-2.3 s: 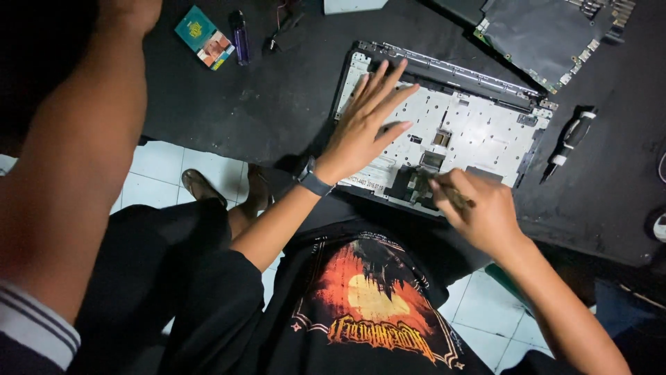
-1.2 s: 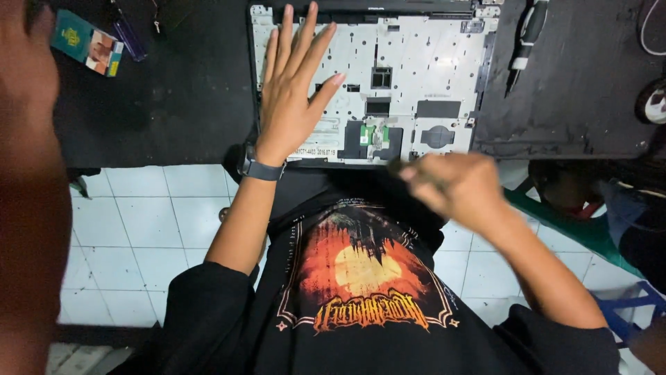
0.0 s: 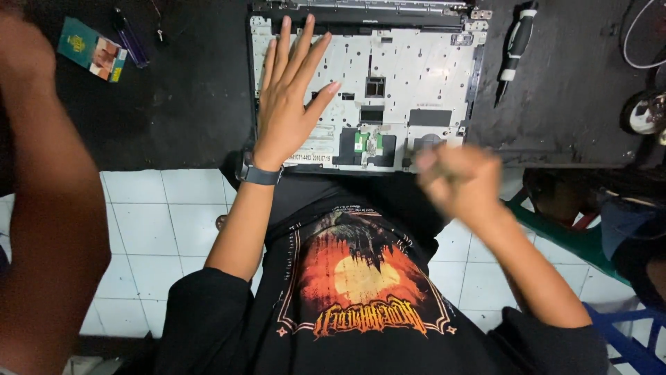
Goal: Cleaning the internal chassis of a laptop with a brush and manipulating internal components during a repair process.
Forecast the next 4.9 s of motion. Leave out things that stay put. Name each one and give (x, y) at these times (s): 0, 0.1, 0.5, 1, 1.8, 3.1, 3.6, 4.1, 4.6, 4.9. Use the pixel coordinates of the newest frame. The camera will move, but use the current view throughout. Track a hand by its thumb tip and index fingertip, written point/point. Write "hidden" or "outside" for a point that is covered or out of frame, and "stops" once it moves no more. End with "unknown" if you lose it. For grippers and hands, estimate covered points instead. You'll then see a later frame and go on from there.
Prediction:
wooden-handled paintbrush: (435, 167) (403, 189) (390, 154) (356, 145) (464, 71) (418, 90) stops
left hand: (339, 82)/(328, 35) (339, 83)/(328, 36) (337, 82)/(327, 35) (335, 83)/(325, 36) (334, 82)/(324, 39) (332, 83)/(322, 51) (333, 86)/(319, 57) (332, 84)/(320, 58) unknown
right hand: (436, 155)/(438, 171) (394, 179)/(401, 189) (384, 144)/(390, 157) (341, 147)/(354, 154) (452, 55)/(462, 84) (361, 165)/(371, 203) (360, 165)/(376, 191) stops

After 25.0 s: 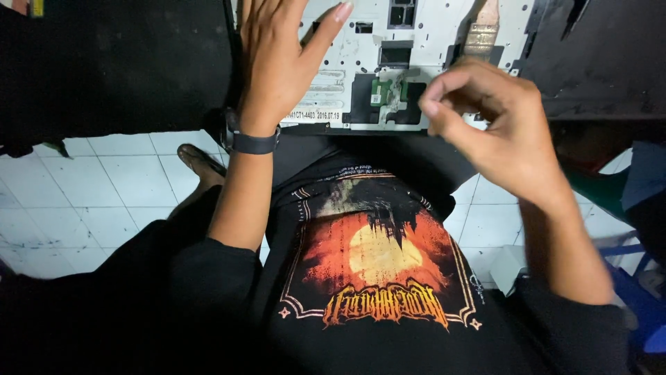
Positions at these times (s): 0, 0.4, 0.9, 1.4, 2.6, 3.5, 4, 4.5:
wooden-handled paintbrush: (485, 21) (485, 21) (485, 21) (485, 21) outside (474, 79) (428, 91) (501, 62)
right hand: (427, 107)/(427, 112) (480, 157)/(468, 164) (520, 191)/(509, 183) (538, 178)/(563, 179) outside (436, 62)/(457, 89) (402, 97)/(417, 115) (440, 35)/(465, 51)

